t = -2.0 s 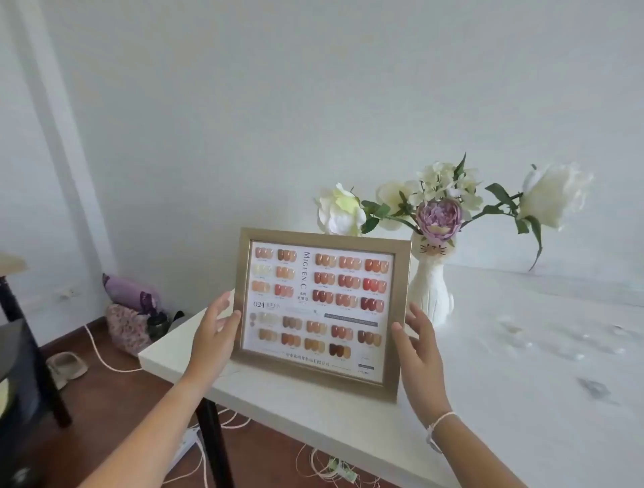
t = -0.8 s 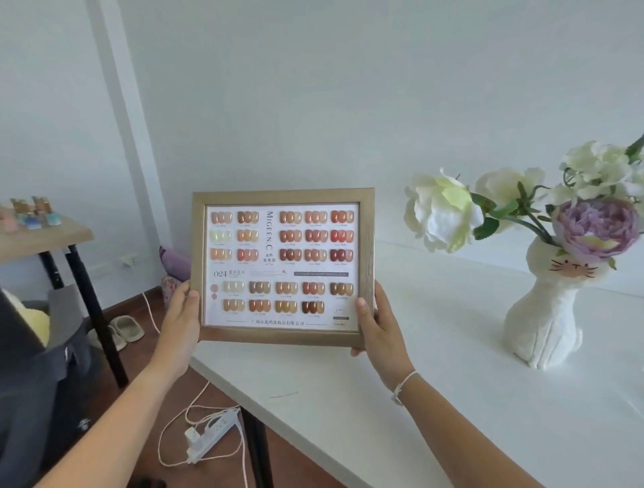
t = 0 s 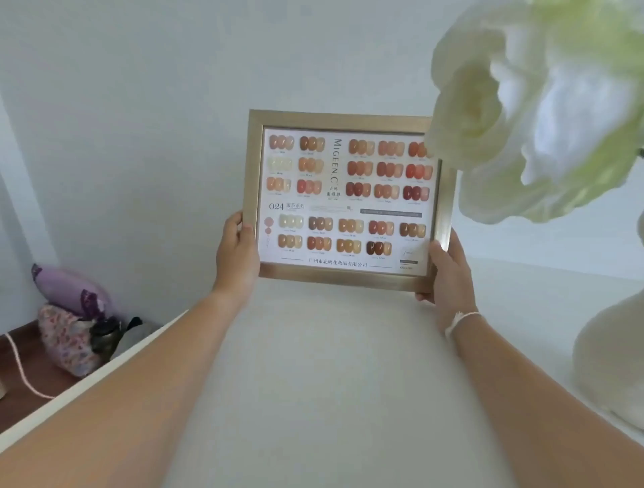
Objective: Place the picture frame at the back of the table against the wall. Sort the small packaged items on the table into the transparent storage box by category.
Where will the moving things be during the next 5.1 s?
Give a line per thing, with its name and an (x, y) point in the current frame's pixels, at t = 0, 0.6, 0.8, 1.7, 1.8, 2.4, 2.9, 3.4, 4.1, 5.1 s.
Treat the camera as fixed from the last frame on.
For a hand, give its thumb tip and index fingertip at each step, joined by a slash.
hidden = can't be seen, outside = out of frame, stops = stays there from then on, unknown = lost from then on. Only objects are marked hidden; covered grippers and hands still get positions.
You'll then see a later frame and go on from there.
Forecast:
gold picture frame with nail color chart: (348, 200) (373, 201) (375, 205) (382, 211) (383, 222) stops
left hand: (244, 225)/(253, 209) (286, 224)/(300, 211) (289, 230)/(305, 214) (291, 241)/(286, 220) (288, 245)/(282, 223) (306, 310)/(306, 275) (548, 485)/(569, 417) outside outside outside
right hand: (429, 244)/(428, 219) (451, 240)/(437, 221) (455, 247)/(439, 232) (475, 255)/(490, 236) (477, 257)/(493, 239) (486, 319)/(488, 282) outside outside outside outside

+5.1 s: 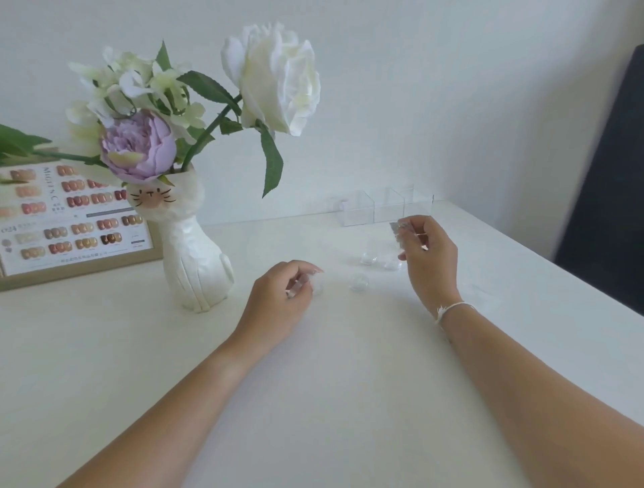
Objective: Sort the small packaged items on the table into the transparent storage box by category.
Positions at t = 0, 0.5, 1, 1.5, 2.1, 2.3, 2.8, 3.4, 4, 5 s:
small clear packet of white pieces: (301, 283) (365, 212) (356, 188) (356, 219) (356, 219) (356, 219) (356, 219) (356, 219) (356, 219) hidden
small clear packet of silver pieces: (402, 231) (429, 203) (406, 200) (403, 205) (384, 196) (371, 191) (364, 215) stops
small clear packet of rose-gold pieces: (310, 275) (310, 275) (310, 275) (310, 275) (315, 276) (317, 275) (319, 266) (353, 191) (361, 204) (356, 218)
small round clear jar: (316, 288) (316, 288) (316, 288) (316, 288) (316, 288) (316, 288) (316, 288) (316, 288) (316, 288) (334, 292)
left hand: (307, 282)/(325, 276) (358, 215)/(379, 205) (347, 188)/(360, 184) (344, 196)/(353, 188) (316, 272)/(328, 260) (318, 274)/(323, 262) (302, 252)/(322, 241) (336, 197)/(346, 190) (346, 194)/(354, 193) (364, 291)/(363, 271)
right hand: (403, 226)/(398, 227) (440, 206)/(425, 191) (420, 203)/(411, 196) (417, 206)/(404, 202) (401, 199)/(384, 195) (380, 188)/(368, 184) (362, 193)/(359, 189) (361, 265)/(355, 249) (362, 262)/(355, 252) (364, 265)/(359, 254)

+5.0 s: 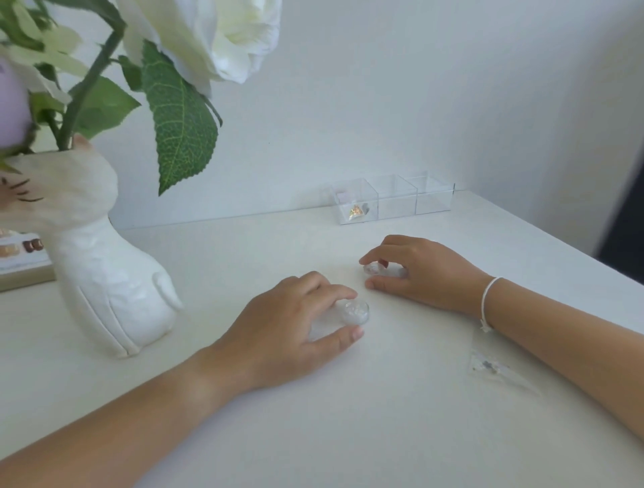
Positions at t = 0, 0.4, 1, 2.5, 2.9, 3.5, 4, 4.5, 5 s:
small round clear jar: (320, 324) (328, 318) (317, 306) hidden hidden hidden hidden hidden hidden
small round clear jar: (353, 312) (353, 311) (355, 296) (394, 177) (398, 194) (390, 203) (390, 203) hidden hidden
small round clear jar: (374, 270) (374, 268) (376, 261) (419, 214) (420, 215) (420, 215) (417, 182) (381, 187) hidden
small round clear jar: (396, 272) (396, 270) (404, 263) (443, 220) (444, 221) (444, 221) hidden hidden hidden
left hand: (362, 331)/(362, 293) (370, 324)/(372, 304) (365, 316)/(374, 286) (397, 186)/(391, 181) (403, 203)/(397, 191) (399, 189)/(396, 183) (349, 185)/(340, 171) stops
right hand: (364, 280)/(357, 264) (364, 278)/(358, 262) (369, 271)/(360, 253) (410, 221)/(406, 207) (411, 221)/(406, 208) (411, 221)/(407, 209) (408, 189)/(408, 176) (374, 188)/(376, 183) (375, 192)/(381, 190)

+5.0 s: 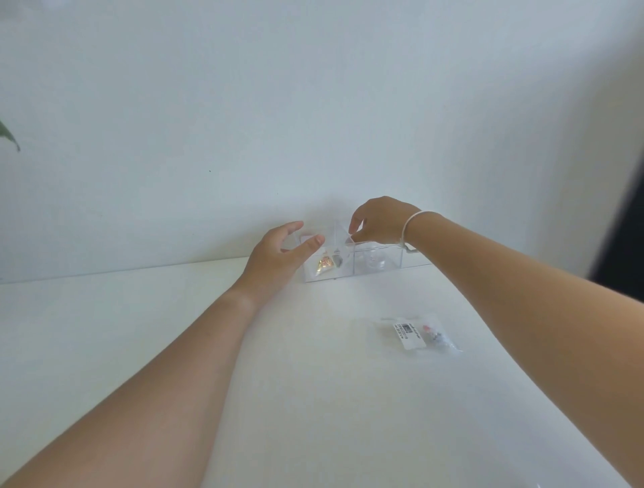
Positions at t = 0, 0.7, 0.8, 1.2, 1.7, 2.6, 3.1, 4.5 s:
clear packet with barcode label: (418, 335) (418, 335) (418, 335) (418, 335) (402, 337) (394, 329) (391, 309) (417, 251)
clear packet with dark charm: hidden outside outside outside outside (534, 364) (507, 286) (481, 240)
left hand: (318, 233)/(305, 217) (326, 254)/(317, 234) (347, 271)/(341, 252) (419, 370)/(411, 334) (388, 344)/(396, 337) (364, 311)/(395, 315) (374, 287)/(395, 283) (339, 225)/(330, 195)
right hand: (350, 237)/(357, 233) (444, 328)/(437, 318) (464, 353)/(455, 340) outside/(499, 464) (534, 486)/(506, 470) (514, 355)/(562, 357) (509, 256)/(528, 291) (501, 252)/(497, 239)

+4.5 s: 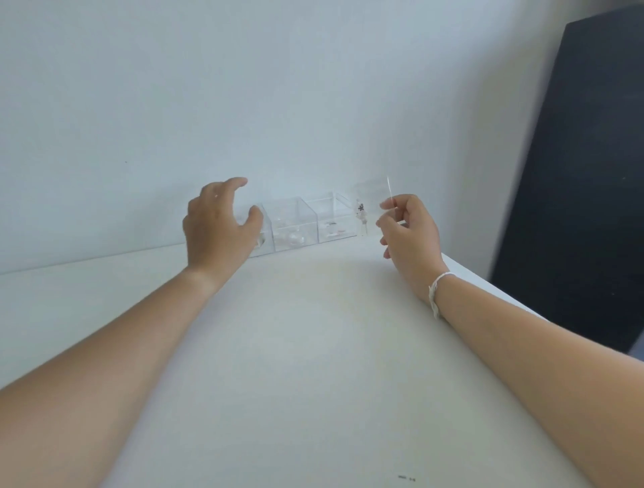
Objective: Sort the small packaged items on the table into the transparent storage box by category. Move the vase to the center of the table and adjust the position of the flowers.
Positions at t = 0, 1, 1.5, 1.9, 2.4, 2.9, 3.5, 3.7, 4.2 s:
clear packet with dark charm: (368, 209) (334, 207) hidden hidden hidden hidden hidden hidden hidden
left hand: (251, 206)/(242, 178) (240, 223)/(233, 212) (239, 224)/(230, 211) (188, 263)/(184, 237) outside unknown
right hand: (389, 219)/(381, 207) (340, 193)/(337, 187) (337, 206)/(338, 201) (284, 260)/(290, 242) outside/(31, 376) outside outside outside outside

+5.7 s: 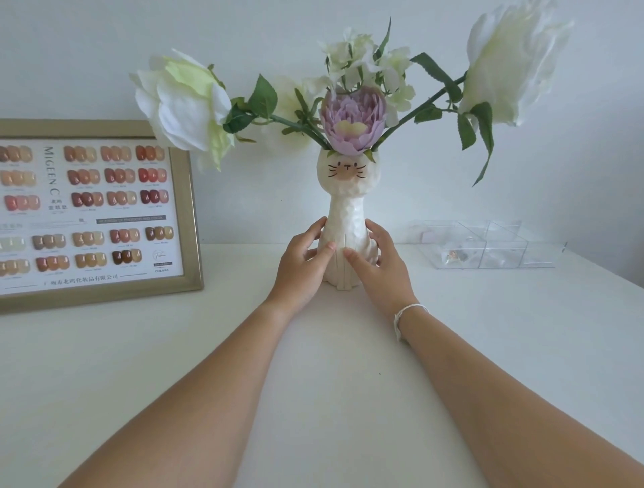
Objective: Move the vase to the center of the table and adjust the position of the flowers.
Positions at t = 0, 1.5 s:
left hand: (333, 241)/(330, 216) (202, 176)/(194, 131)
right hand: (346, 246)/(364, 218) (477, 179)/(517, 126)

